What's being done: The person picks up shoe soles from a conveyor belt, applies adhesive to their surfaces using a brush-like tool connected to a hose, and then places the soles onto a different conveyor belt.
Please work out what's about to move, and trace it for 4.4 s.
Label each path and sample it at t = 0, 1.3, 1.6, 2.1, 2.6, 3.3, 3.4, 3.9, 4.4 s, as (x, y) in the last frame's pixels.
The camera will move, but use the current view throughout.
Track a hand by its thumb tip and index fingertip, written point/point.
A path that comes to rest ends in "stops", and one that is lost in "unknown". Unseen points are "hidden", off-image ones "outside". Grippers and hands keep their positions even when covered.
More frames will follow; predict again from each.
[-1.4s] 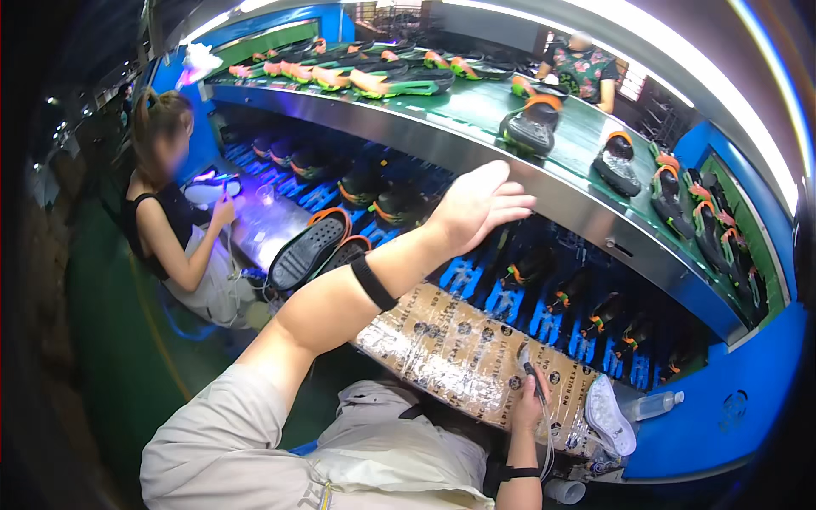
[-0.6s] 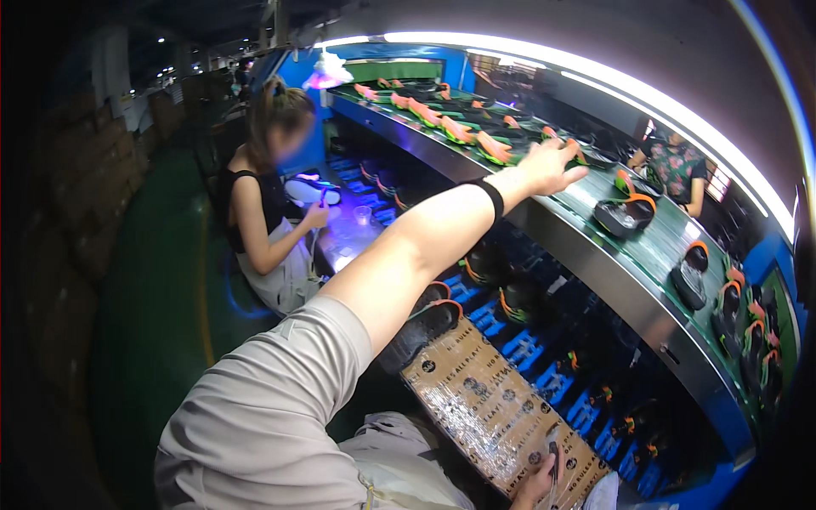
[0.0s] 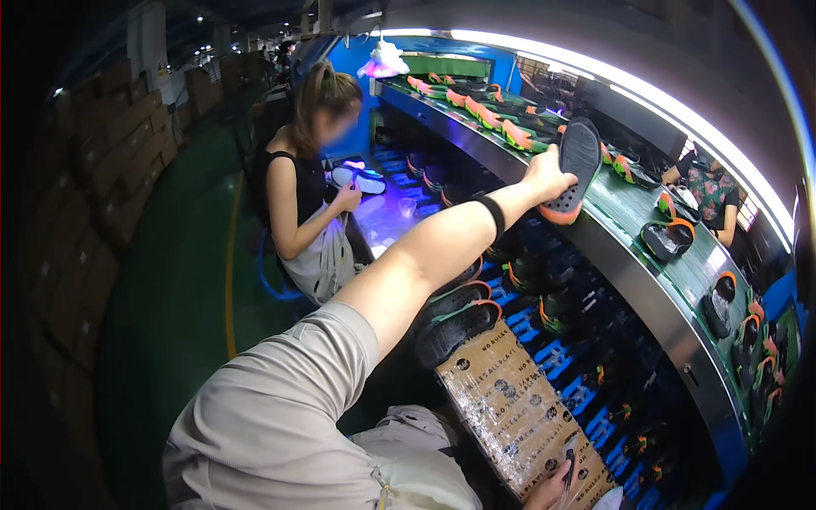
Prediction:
glue brush with hose: (569, 467) (544, 422) (545, 421) (513, 459) (547, 419) (495, 445) (527, 430) (523, 450) (534, 448)
black sole with orange heel: (574, 170) (504, 430) (503, 432) (508, 414) (505, 426) (520, 366) (522, 358) (567, 356) (591, 400)
left hand: (570, 182)/(555, 159) (496, 388)/(528, 413) (497, 391)/(527, 415) (500, 375)/(533, 401) (499, 378)/(531, 403) (503, 320)/(549, 361) (505, 313)/(551, 353) (542, 296)/(591, 343) (623, 371)/(599, 401)
right hand: (568, 459)/(571, 451) (537, 418)/(544, 408) (537, 415)/(545, 406) (512, 457)/(516, 445) (532, 424)/(540, 409) (493, 444)/(500, 426) (507, 440)/(516, 423) (519, 450)/(527, 431) (525, 450)/(527, 429)

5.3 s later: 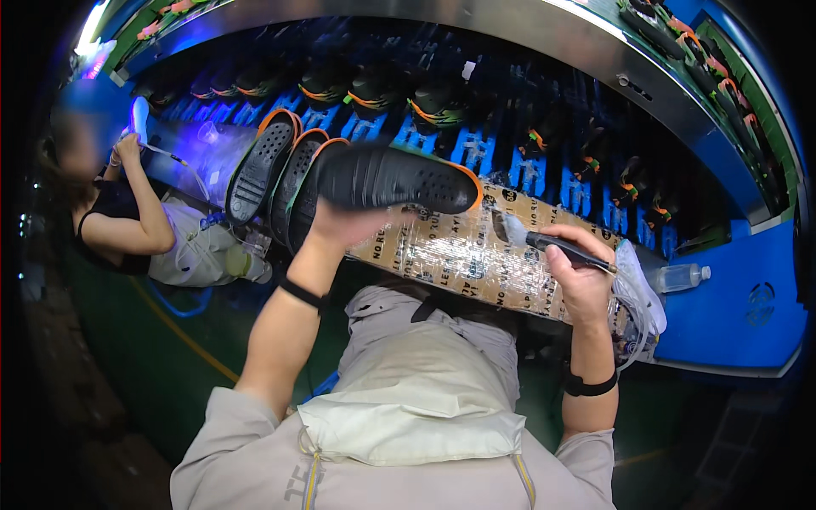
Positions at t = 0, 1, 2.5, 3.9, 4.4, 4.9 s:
glue brush with hose: (555, 246) (467, 296) (470, 249) (482, 321) (490, 324) (573, 221)
black sole with orange heel: (398, 180) (444, 222) (414, 190) (507, 184) (518, 215) (477, 242)
left hand: (331, 154)/(397, 151) (406, 228)/(457, 228) (366, 199)/(435, 189) (442, 153)/(488, 169) (488, 170)/(506, 192) (446, 214)/(494, 241)
right hand: (541, 251)/(540, 232) (454, 293)/(448, 277) (448, 273)/(445, 251) (480, 332)/(463, 307) (487, 328)/(470, 305) (559, 227)/(557, 211)

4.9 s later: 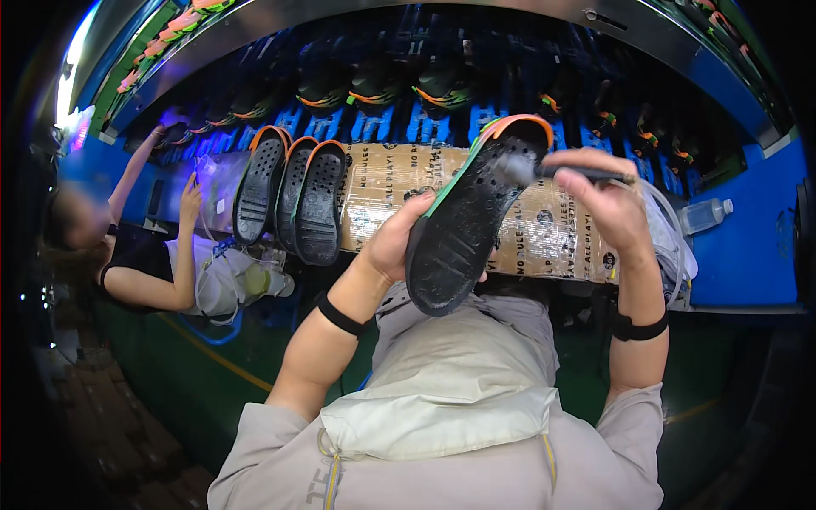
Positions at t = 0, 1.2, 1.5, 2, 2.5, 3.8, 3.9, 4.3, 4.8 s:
glue brush with hose: (567, 172) (548, 214) (542, 214) (539, 212) (541, 212) (491, 190) (486, 183) (497, 247) (480, 211)
black sole with orange heel: (474, 214) outside outside outside outside hidden hidden hidden hidden
black sole with orange heel: hidden outside outside outside outside (447, 229) (451, 231) (440, 212) (447, 230)
left hand: (433, 191)/(490, 209) outside outside outside/(236, 0) outside (396, 195)/(455, 185) (402, 195)/(458, 184) (402, 179)/(455, 170) (398, 191)/(453, 180)
right hand: (554, 181)/(548, 164) (542, 215)/(547, 199) (535, 215)/(540, 198) (534, 215)/(539, 197) (535, 215)/(540, 198) (479, 192)/(476, 179) (474, 186)/(471, 174) (486, 256)/(480, 236) (472, 216)/(464, 195)

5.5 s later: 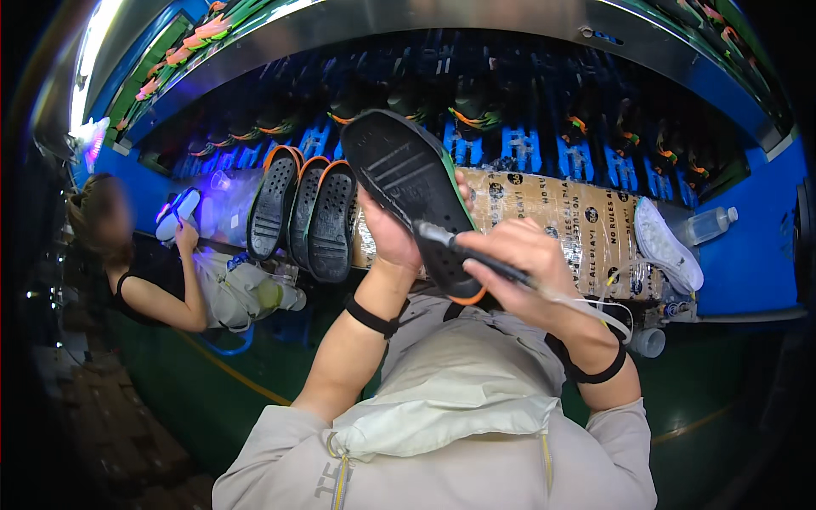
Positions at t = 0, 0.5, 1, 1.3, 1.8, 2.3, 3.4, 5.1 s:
glue brush with hose: (478, 256) (486, 286) (507, 283) (513, 276) (556, 228) (518, 211) (488, 198) (505, 276)
black sole with orange heel: (414, 201) (407, 156) (520, 170) (528, 188) (412, 178) (456, 245) (462, 226) (519, 165)
left hand: (356, 173)/(440, 155) (319, 132)/(444, 109) (505, 96)/(543, 134) (560, 122)/(549, 167) (341, 159)/(402, 138) (424, 245)/(475, 243) (417, 228)/(473, 211) (449, 152)/(490, 161)
right hand: (468, 275)/(461, 252) (480, 304)/(459, 276) (499, 285)/(477, 261) (507, 284)/(481, 263) (542, 240)/(536, 219) (505, 211)/(504, 205) (471, 217)/(467, 196) (500, 294)/(482, 269)

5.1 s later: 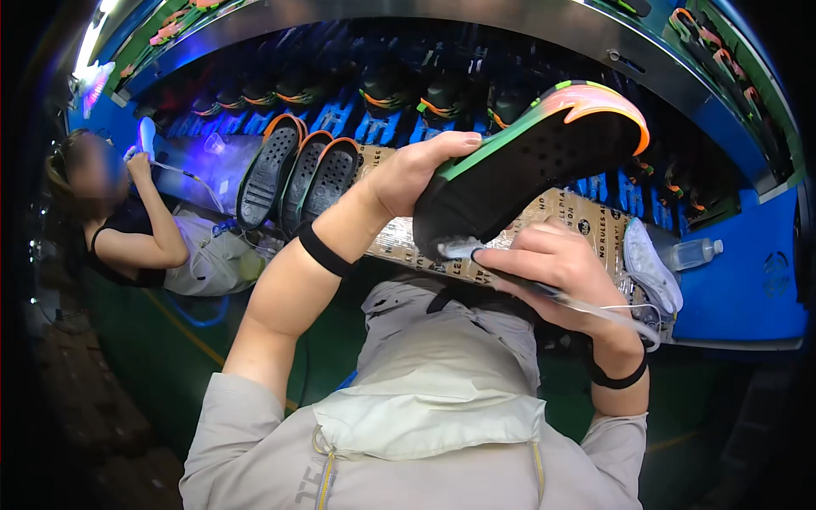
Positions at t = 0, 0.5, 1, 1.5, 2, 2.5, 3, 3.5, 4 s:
glue brush with hose: (504, 270) (510, 287) (576, 263) (557, 270) (559, 266) (563, 255) (544, 235) (496, 219) (484, 215)
black sole with orange heel: (525, 166) (519, 195) (469, 62) outside outside outside outside hidden hidden
black sole with orange heel: hidden hidden outside outside outside outside (438, 200) (468, 229) (472, 242)
left hand: (461, 140)/(499, 156) (501, 147)/(515, 171) (378, 14)/(491, 47) outside outside outside (396, 171)/(448, 165) (425, 191)/(477, 187) (423, 198)/(478, 193)
right hand: (495, 288)/(483, 260) (508, 292)/(490, 267) (573, 279)/(569, 251) (554, 282)/(550, 260) (556, 276)/(554, 257) (556, 259)/(557, 243) (538, 238)/(536, 224) (485, 224)/(484, 207) (482, 224)/(478, 199)

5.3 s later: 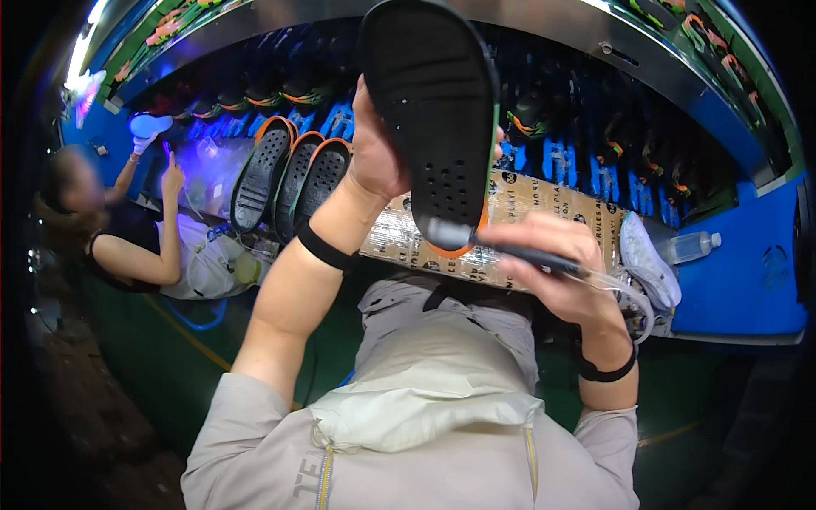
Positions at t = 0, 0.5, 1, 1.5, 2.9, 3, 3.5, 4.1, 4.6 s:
glue brush with hose: (510, 247) (510, 266) (504, 271) (541, 225) (467, 217) (453, 231) (469, 273) (495, 307) (501, 288)
black sole with orange heel: (436, 121) (517, 168) (497, 169) (427, 242) (454, 199) (449, 195) (427, 156) (465, 133) (520, 164)
left hand: (345, 73)/(475, 79) (543, 102)/(542, 149) (523, 105)/(523, 151) (376, 218)/(428, 229) (406, 203)/(468, 198) (402, 204)/(468, 195) (374, 169)/(461, 166) (399, 126)/(484, 138) (455, 133)/(494, 150)
right hand: (492, 280)/(478, 249) (498, 274)/(479, 250) (492, 278)/(475, 255) (533, 227)/(531, 215) (461, 217)/(458, 197) (450, 244)/(441, 222) (456, 281)/(447, 260) (487, 317)/(468, 290) (492, 301)/(472, 281)

